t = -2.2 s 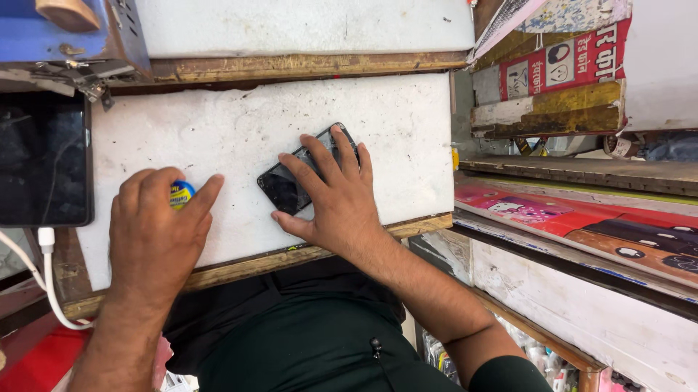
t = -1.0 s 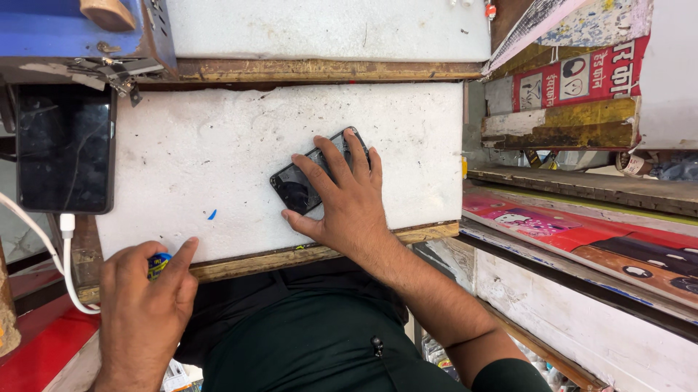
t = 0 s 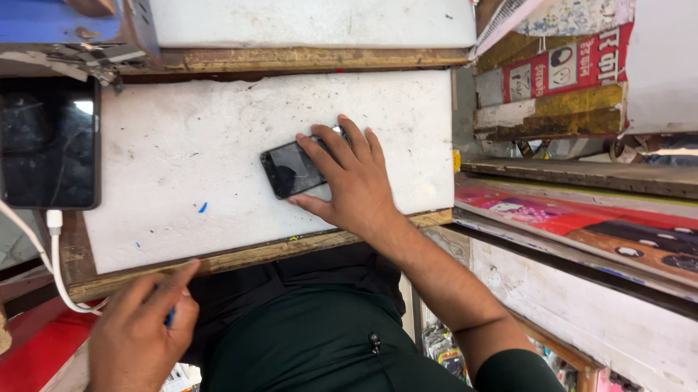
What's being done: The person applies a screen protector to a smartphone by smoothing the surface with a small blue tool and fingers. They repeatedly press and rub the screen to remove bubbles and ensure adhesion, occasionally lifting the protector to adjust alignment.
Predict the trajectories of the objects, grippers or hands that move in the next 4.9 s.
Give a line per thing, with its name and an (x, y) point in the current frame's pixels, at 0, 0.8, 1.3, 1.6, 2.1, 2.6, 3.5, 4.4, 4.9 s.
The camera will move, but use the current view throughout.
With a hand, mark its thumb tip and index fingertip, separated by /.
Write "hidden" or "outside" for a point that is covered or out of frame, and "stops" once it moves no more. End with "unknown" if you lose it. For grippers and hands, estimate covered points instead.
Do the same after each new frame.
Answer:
black smartphone with cracked screen: (308, 161) (305, 164) (310, 148) (312, 148) (314, 145) (313, 130) stops
blue cutting wire spool with yellow label: (164, 314) (200, 383) outside (174, 247) (177, 223) (180, 198) (180, 198) (180, 198) (207, 208)
left hand: (184, 294)/(195, 261) (220, 364)/(235, 329) (165, 366)/(170, 341) (199, 225)/(194, 200) (275, 174)/(299, 110) (298, 176)/(278, 115) (294, 181)/(276, 128) (211, 212)/(175, 172) (210, 214)/(194, 191)
right hand: (293, 204)/(300, 138) (283, 198)/(301, 138) (299, 175)/(305, 140) (289, 168)/(295, 155) (314, 195)/(319, 191) (332, 185)/(335, 186) (357, 159)/(344, 164) (517, 132)/(516, 112) (393, 189)/(376, 190)

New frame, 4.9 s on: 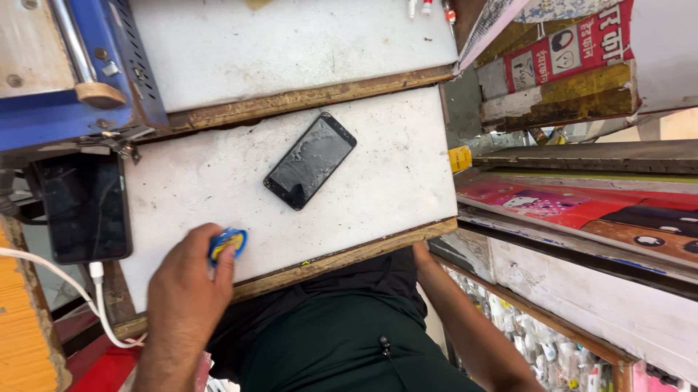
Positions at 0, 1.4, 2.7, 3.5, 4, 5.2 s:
black smartphone with cracked screen: (310, 161) (310, 161) (310, 161) (320, 176) (318, 176) (315, 181)
blue cutting wire spool with yellow label: (227, 245) (265, 257) (261, 213) (271, 167) (270, 139) (278, 196)
left hand: (231, 249)/(214, 229) (272, 265)/(256, 217) (264, 207)/(268, 188) (292, 165)/(286, 151) (289, 151)/(298, 129) (292, 238)/(291, 161)
right hand: (403, 201)/(387, 202) (400, 185)/(389, 198) (358, 168)/(355, 170) (344, 158)/(340, 139) (333, 171)/(331, 121) (345, 165)/(341, 138)

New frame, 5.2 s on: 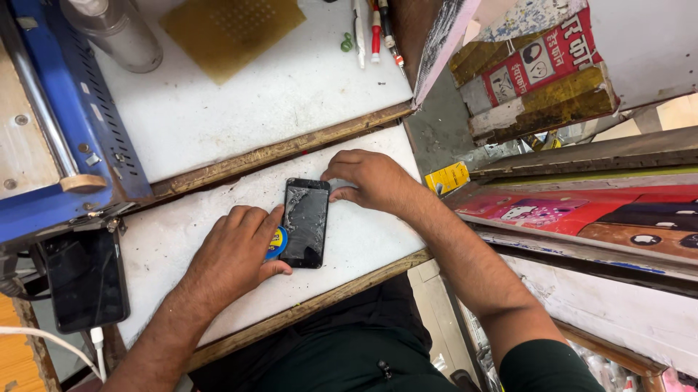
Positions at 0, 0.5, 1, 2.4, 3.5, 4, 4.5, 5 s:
blue cutting wire spool with yellow label: (269, 242) (276, 242) (282, 252) (278, 254) (248, 207) hidden hidden hidden
left hand: (289, 281)/(281, 205) (303, 283)/(283, 209) (307, 274)/(288, 225) (294, 251)/(285, 229) (265, 211)/(272, 197) (260, 203)/(275, 194) (263, 181)/(262, 180) (278, 173)/(266, 176)
right hand: (332, 203)/(325, 178) (336, 202)/(331, 174) (340, 200)/(329, 174) (337, 203)/(321, 162) (336, 183)/(339, 163) (328, 184)/(334, 169) (330, 183)/(332, 170) (323, 178)/(336, 165)

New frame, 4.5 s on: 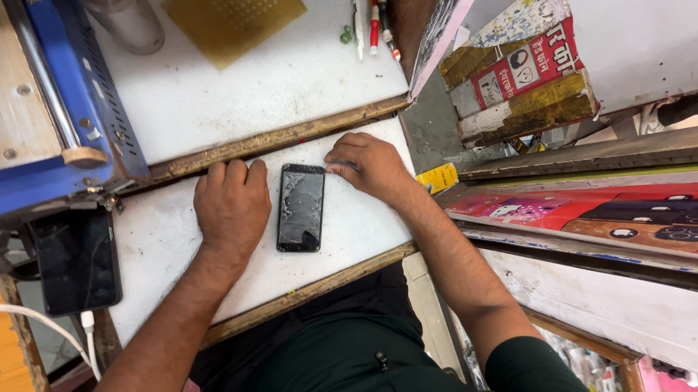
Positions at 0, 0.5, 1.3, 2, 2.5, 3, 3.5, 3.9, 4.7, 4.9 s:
black smartphone with cracked screen: (301, 208) (301, 208) (301, 208) (301, 208) (301, 208) (299, 203) (303, 200) (309, 199) (316, 203) (318, 204)
left hand: (259, 169)/(258, 168) (274, 161)/(262, 165) (281, 153)/(266, 159) (255, 188)/(257, 178) (282, 270)/(273, 219) (282, 262)/(260, 238) (282, 257)/(259, 242) (279, 244)/(261, 243) (311, 249)/(290, 215) (311, 250)/(289, 218)
right hand: (326, 174)/(327, 161) (319, 168)/(332, 155) (314, 168)/(335, 157) (307, 263)/(328, 203) (317, 263)/(335, 225) (313, 261)/(330, 226) (312, 261)/(332, 230) (314, 255)/(331, 231) (327, 247)/(336, 239) (350, 284)/(359, 276)

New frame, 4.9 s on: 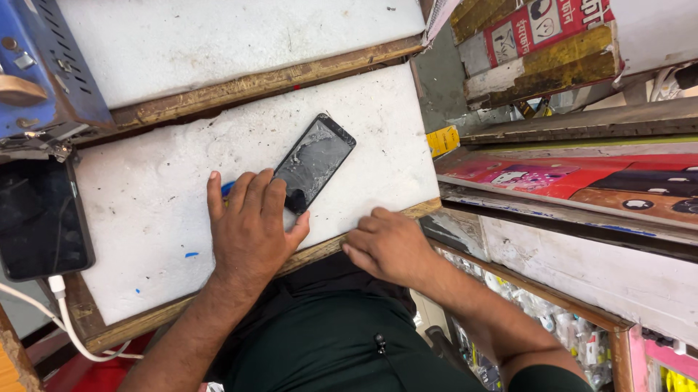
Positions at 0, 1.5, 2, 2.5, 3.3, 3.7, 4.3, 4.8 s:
black smartphone with cracked screen: (312, 164) (313, 156) (319, 157) (323, 156) (319, 159) (330, 171) (317, 174) (317, 169)
blue cutting wire spool with yellow label: (232, 198) (197, 228) (198, 198) (198, 198) (267, 188) (269, 229) (304, 230) hidden
left hand: (305, 214)/(280, 180) (219, 218)/(204, 188) (297, 200)/(275, 146) (302, 201)/(280, 146) (278, 182)/(272, 169) (284, 217)/(280, 210) (324, 233)/(306, 225) (341, 187)/(314, 154)
right hand: (345, 251)/(355, 242) (321, 195)/(315, 167) (320, 235)/(318, 215) (327, 292)/(320, 286) (485, 121)/(490, 95) (414, 159)/(414, 152) (326, 122)/(328, 116) (330, 118)/(337, 115)

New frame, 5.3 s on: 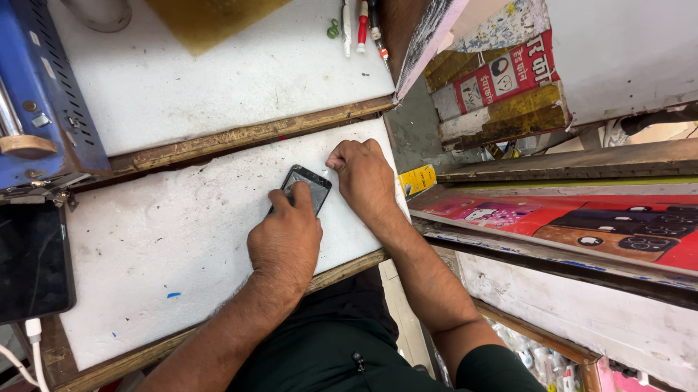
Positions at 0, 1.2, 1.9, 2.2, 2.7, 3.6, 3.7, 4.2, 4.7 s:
black smartphone with cracked screen: (297, 205) (299, 204) (297, 206) (296, 207) (295, 216) (296, 215) (279, 213) (257, 206) (257, 206)
blue cutting wire spool with yellow label: hidden hidden hidden hidden (284, 310) (164, 250) stops
left hand: (312, 219)/(292, 192) (325, 218)/(285, 178) (321, 221)/(280, 181) (322, 221)/(280, 182) (314, 326)/(294, 293) (300, 248)/(297, 206) (277, 244)/(285, 208) (71, 217)/(35, 218) (99, 227)/(78, 224)
right hand: (328, 161)/(333, 163) (330, 175)/(325, 165) (333, 176)/(326, 172) (336, 172)/(328, 169) (310, 267)/(273, 242) (331, 188)/(326, 180) (329, 200)/(326, 193) (316, 222)/(316, 215) (312, 221)/(313, 212)

